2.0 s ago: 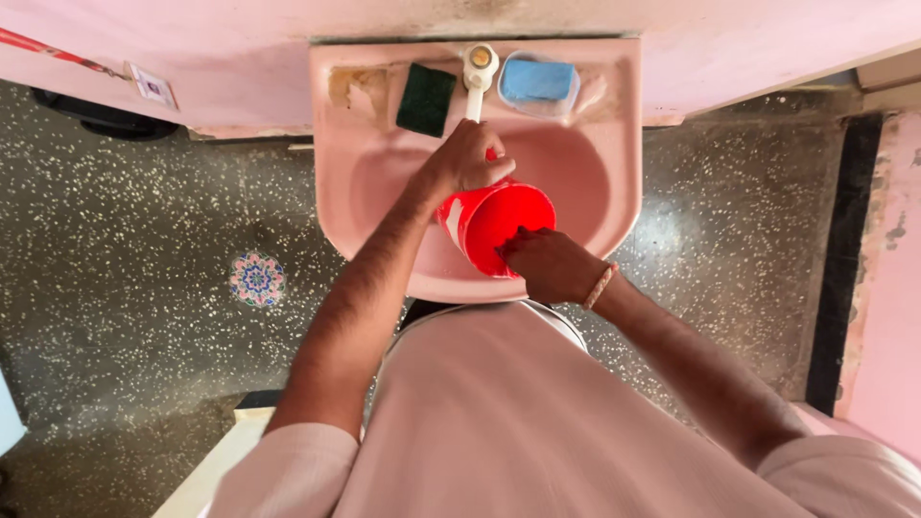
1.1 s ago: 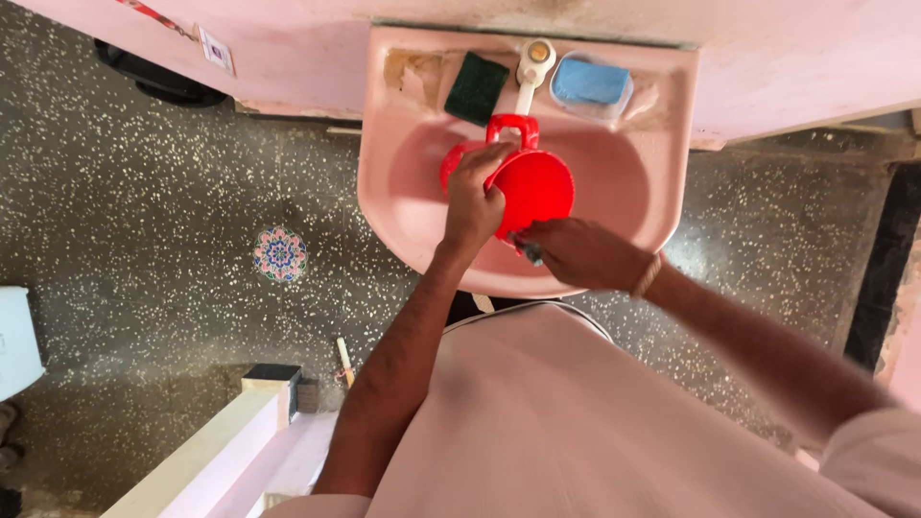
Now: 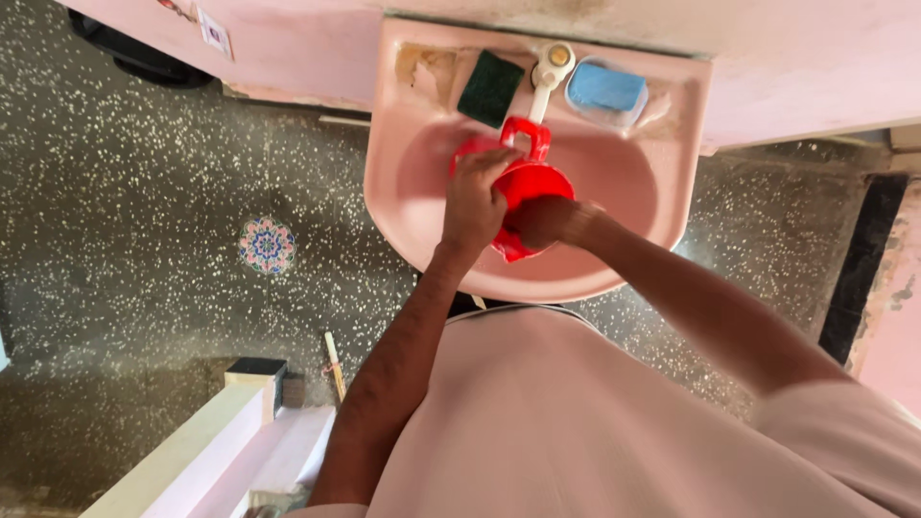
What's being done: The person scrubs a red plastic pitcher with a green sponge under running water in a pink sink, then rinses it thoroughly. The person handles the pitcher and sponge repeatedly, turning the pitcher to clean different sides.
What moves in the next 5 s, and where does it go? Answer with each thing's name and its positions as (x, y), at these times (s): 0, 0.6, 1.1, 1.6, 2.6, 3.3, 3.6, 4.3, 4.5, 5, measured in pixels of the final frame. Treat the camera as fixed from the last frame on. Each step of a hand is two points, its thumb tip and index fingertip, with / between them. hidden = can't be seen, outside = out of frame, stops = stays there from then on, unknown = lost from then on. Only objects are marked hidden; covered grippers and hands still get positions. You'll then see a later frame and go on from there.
red plastic pitcher: (515, 190) (532, 195) (570, 207) (582, 210) (553, 203) (543, 201) (553, 200) (539, 192) (527, 188) (524, 191)
small dark green sponge: hidden (515, 251) (550, 258) (576, 264) hidden hidden hidden hidden hidden hidden
left hand: (492, 184)/(520, 147) (515, 164)/(539, 149) (558, 187)/(585, 162) (567, 196)/(596, 168) (513, 175)/(547, 145) (507, 180)/(537, 145) (515, 182)/(544, 146) (500, 192)/(525, 150) (483, 185)/(514, 144) (475, 194)/(504, 150)
right hand: (530, 231)/(517, 228) (509, 253)/(508, 238) (579, 253)/(573, 246) (577, 253)/(564, 244) (483, 175)/(476, 160) (489, 192)/(474, 179) (486, 189)/(472, 176) (486, 208)/(468, 193) (484, 223)/(466, 208) (475, 205)/(461, 180)

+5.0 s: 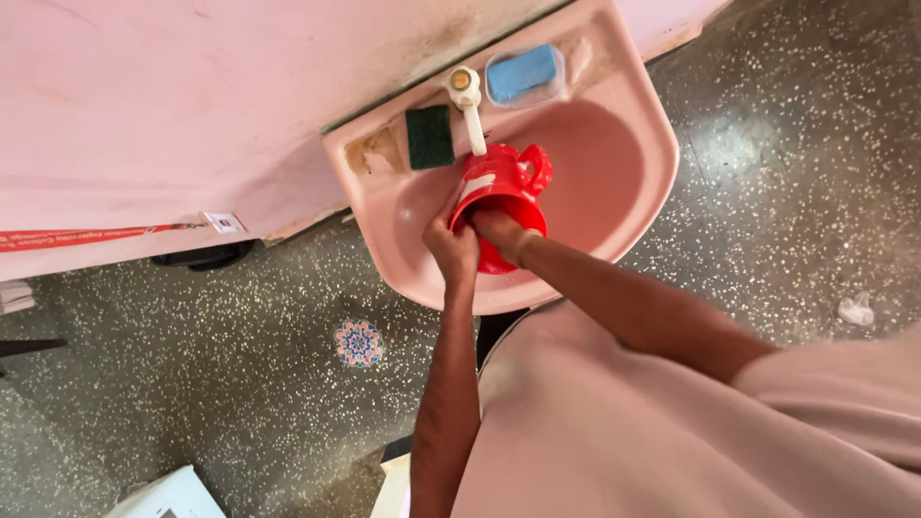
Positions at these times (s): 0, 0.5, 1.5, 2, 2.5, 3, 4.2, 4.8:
left hand: (460, 227)/(462, 179) (473, 221)/(468, 176) (475, 238)/(460, 186) (473, 235)/(455, 186) (467, 238)/(453, 188) (474, 236)/(450, 187) (477, 190)/(476, 190) (481, 183)/(482, 190)
right hand: (477, 226)/(456, 211) (456, 212)/(446, 201) (477, 213)/(480, 207) (491, 170)/(479, 165) (497, 203)/(487, 184) (470, 175)/(462, 167) (554, 246)/(538, 251) (549, 225)/(548, 220)

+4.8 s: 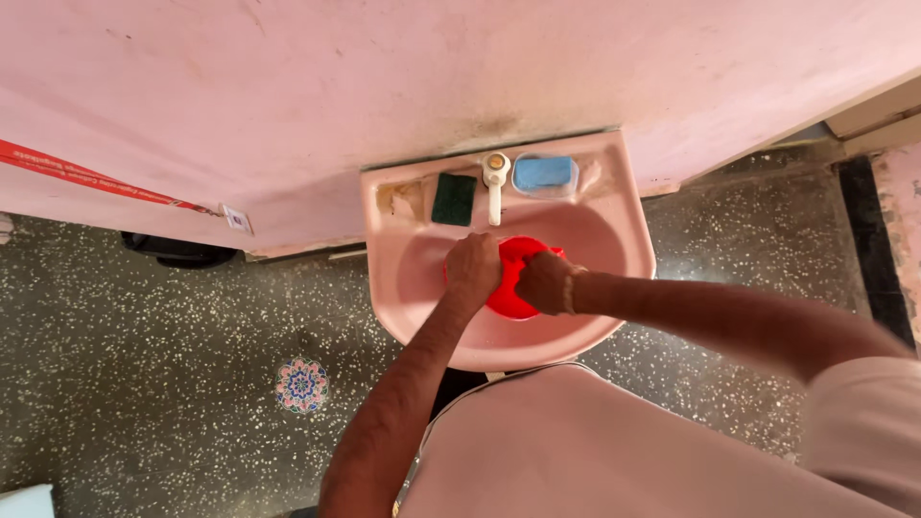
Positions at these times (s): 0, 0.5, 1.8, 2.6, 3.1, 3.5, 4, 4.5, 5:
red plastic pitcher: (509, 278) (516, 271) (454, 291) (449, 297) (443, 306) (446, 299) stops
small dark green sponge: hidden hidden (533, 256) (535, 243) hidden hidden hidden (506, 214) (493, 251)
left hand: (493, 248)/(491, 254) (491, 249)/(489, 246) (417, 303)/(423, 286) (412, 306)/(419, 289) (405, 316)/(413, 294) (408, 310)/(418, 291) stops
right hand: (540, 299)/(539, 296) (519, 303)/(517, 299) (527, 223)/(542, 255) (515, 240)/(525, 249) (485, 188)/(517, 169) (493, 185)/(512, 166) (474, 177)/(496, 168) (497, 224)/(493, 223) (484, 245)/(484, 253)

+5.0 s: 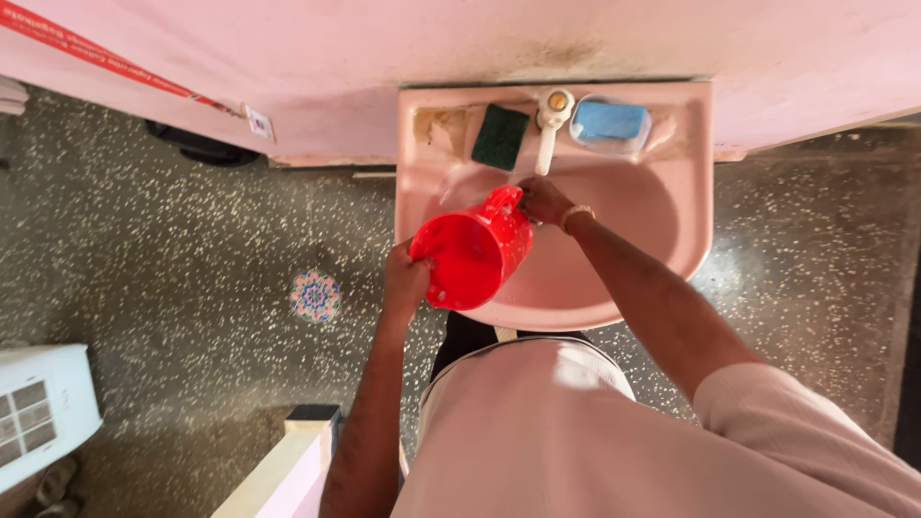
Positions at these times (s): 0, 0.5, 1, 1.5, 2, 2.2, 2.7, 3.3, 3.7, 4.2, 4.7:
right hand: (518, 196)/(516, 204) (521, 206)/(516, 198) (519, 199)/(513, 203) (517, 193)/(519, 199) (527, 212)/(510, 205) (516, 197)/(515, 202) (518, 199)/(512, 195) (515, 217)/(505, 215) (513, 208)/(507, 211) (513, 198)/(510, 202) (516, 207)/(510, 200)

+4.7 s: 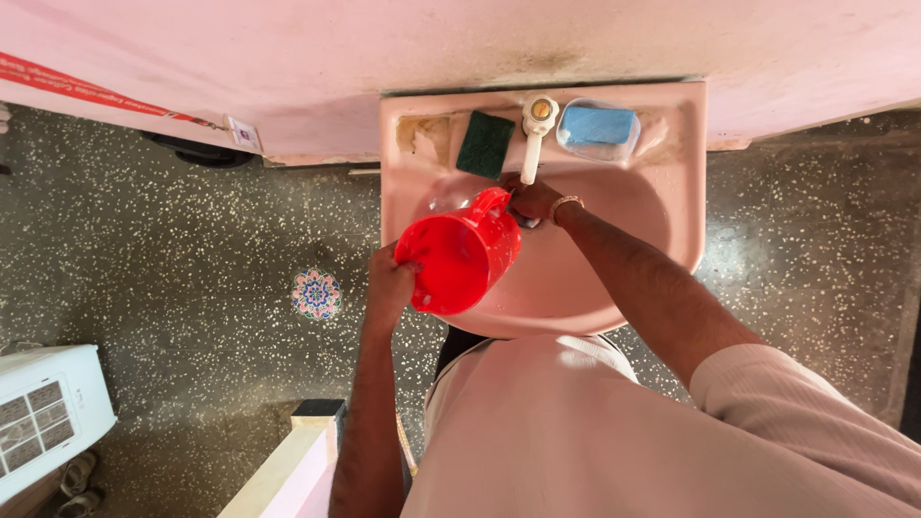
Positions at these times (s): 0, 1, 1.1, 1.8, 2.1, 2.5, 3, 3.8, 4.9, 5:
right hand: (507, 206)/(501, 199) (505, 207)/(498, 207) (509, 203)/(497, 200) (508, 211)/(497, 196) (507, 197)/(509, 207) (518, 214)/(506, 210) (515, 204)/(502, 197) (499, 189)/(495, 182) stops

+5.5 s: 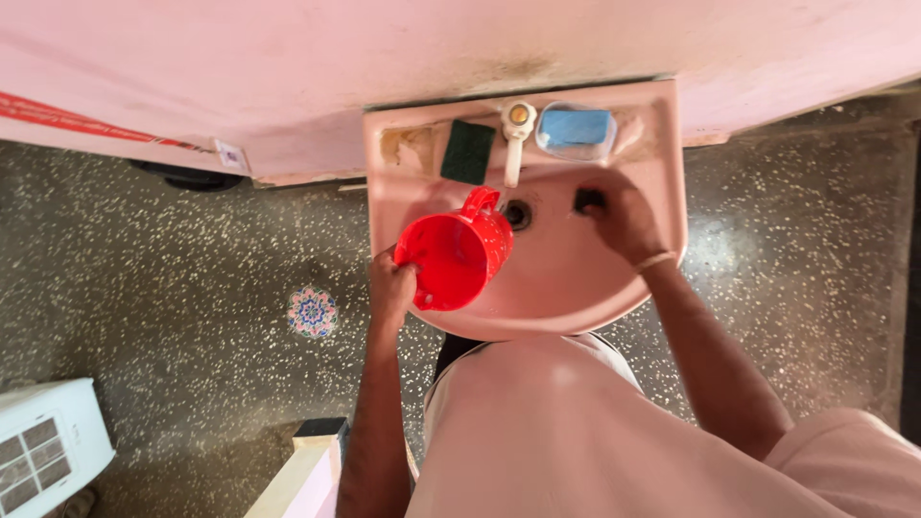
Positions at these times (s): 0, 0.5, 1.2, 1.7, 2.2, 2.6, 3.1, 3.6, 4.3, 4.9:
red plastic pitcher: (453, 255) (459, 253) (438, 254) (460, 256) (485, 257) (537, 251) (566, 240) (573, 258) (565, 260) (562, 262)
small dark green sponge: (589, 200) (647, 167) stops
left hand: (415, 265)/(422, 248) (421, 262)/(427, 244) (398, 271)/(407, 253) (416, 264)/(433, 239) (440, 255)/(459, 241) (480, 209)/(506, 220) (527, 191)/(526, 197) (514, 179)/(520, 184) (539, 193)/(558, 199) (519, 187)/(525, 201)
right hand: (590, 210)/(587, 189) (631, 200)/(617, 186) (506, 188)/(509, 191) (550, 143)/(534, 127) (529, 210)/(521, 189) (582, 228)/(587, 234) (641, 219)/(627, 233) (653, 235)/(633, 248) (641, 234)/(623, 249) (632, 233)/(617, 247)

